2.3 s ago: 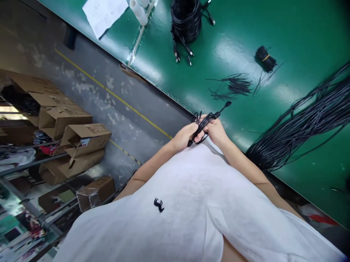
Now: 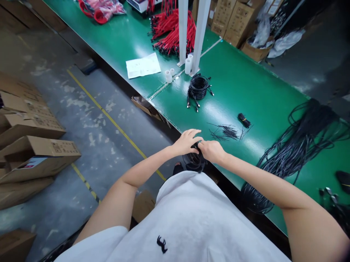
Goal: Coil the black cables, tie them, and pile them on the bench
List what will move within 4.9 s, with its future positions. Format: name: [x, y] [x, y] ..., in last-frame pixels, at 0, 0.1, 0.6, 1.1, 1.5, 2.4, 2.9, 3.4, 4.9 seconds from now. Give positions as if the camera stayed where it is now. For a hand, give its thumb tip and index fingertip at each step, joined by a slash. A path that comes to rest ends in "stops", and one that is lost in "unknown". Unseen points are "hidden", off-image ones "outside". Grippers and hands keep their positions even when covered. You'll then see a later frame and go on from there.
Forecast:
black USB cable: [194, 158] [197, 157] [198, 142] [204, 134] [206, 137] [211, 127] [177, 123] [166, 120] [170, 115]
left hand: [197, 150]/[201, 140] [200, 150]/[201, 141] [198, 149]/[198, 148] [202, 147]/[205, 140] [207, 144]/[208, 141] [197, 129]/[197, 138] [168, 120]/[170, 126] [159, 119]/[161, 123] [163, 113]/[166, 118]
right hand: [201, 148]/[201, 148] [202, 149]/[201, 149] [202, 150]/[201, 152] [205, 145]/[203, 146] [207, 140]/[206, 143] [201, 121]/[200, 122] [198, 116]/[195, 122] [200, 111]/[201, 113] [193, 98]/[196, 96]

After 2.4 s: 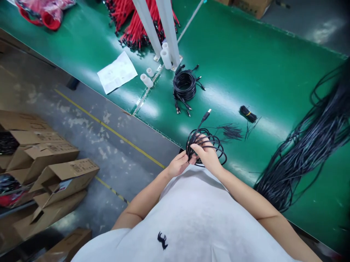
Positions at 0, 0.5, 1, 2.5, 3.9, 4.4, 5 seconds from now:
black USB cable: [205, 146] [168, 140] [157, 137] [159, 130] [163, 121] [171, 113] [186, 117]
coiled black cable bundle: [184, 82] [184, 82] [184, 82] [188, 85] [188, 65] [178, 115] [190, 110]
left hand: [188, 154]/[192, 158] [157, 141]/[161, 147] [148, 139]/[152, 143] [151, 132]/[156, 135] [158, 122]/[161, 123] [172, 121]/[174, 120] [201, 131]/[201, 126]
right hand: [191, 143]/[191, 139] [188, 131]/[187, 136] [194, 110]/[196, 112] [182, 98]/[186, 93] [193, 71]/[193, 72] [185, 129]/[189, 128] [193, 121]/[189, 125]

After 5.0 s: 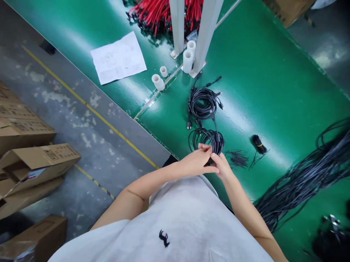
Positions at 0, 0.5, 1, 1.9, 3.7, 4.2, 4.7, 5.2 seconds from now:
black USB cable: [201, 142] [244, 135] [208, 99] hidden hidden hidden hidden hidden
coiled black cable bundle: [212, 143] [253, 136] [210, 102] hidden hidden hidden hidden hidden
long black USB cable: hidden hidden hidden hidden [245, 223] [224, 226] [218, 253] [221, 258]
left hand: [219, 168]/[215, 156] [197, 111]/[193, 104] [192, 108]/[193, 99] [193, 174]/[195, 170] [181, 216]/[177, 221] [208, 234]/[218, 239] [203, 235]/[205, 228] outside/[220, 260]
right hand: [210, 152]/[202, 151] [236, 137]/[238, 138] [198, 100]/[204, 98] [209, 207]/[210, 206] unknown

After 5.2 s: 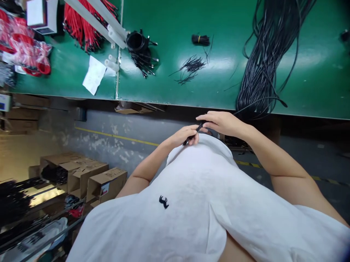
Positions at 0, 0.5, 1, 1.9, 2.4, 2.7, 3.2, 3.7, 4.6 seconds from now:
long black USB cable: [200, 127] [191, 126] [195, 115] [196, 131] [192, 144] [203, 148] [219, 145] [196, 110] [208, 94]
left hand: [199, 131]/[205, 132] [192, 118]/[199, 119] [191, 116]/[196, 117] [182, 124]/[189, 122] [186, 134]/[189, 143] [198, 136]/[203, 149] [211, 137]/[213, 146] [183, 105]/[189, 117] [159, 65]/[161, 65]
right hand: [204, 124]/[199, 120] [198, 112]/[194, 114] [204, 111]/[199, 107] [205, 118]/[205, 121] [201, 137]/[198, 137] [211, 140]/[207, 140] [231, 136]/[226, 134] [207, 110]/[205, 112] [209, 93]/[209, 97]

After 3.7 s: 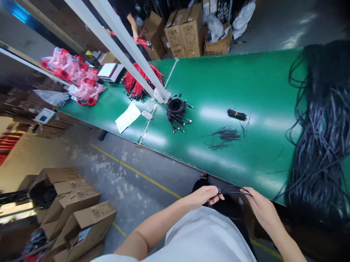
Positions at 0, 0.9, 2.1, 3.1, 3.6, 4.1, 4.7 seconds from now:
long black USB cable: [231, 191] [241, 164] [229, 168] outside outside outside [263, 204]
left hand: [220, 189]/[223, 200] [193, 128]/[194, 126] [212, 158]/[220, 154] outside/[338, 177] outside outside [282, 218]/[263, 204]
right hand: [245, 194]/[240, 190] [245, 167]/[243, 169] [238, 172]/[233, 172] unknown

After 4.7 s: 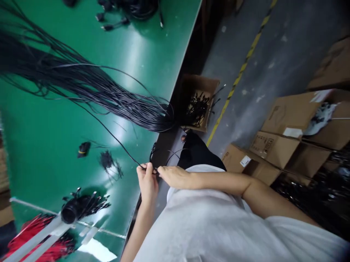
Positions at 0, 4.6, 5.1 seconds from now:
long black USB cable: [149, 167] hidden [156, 152]
right hand: [161, 174]/[161, 173] [191, 120]/[193, 120] [197, 122]/[193, 122]

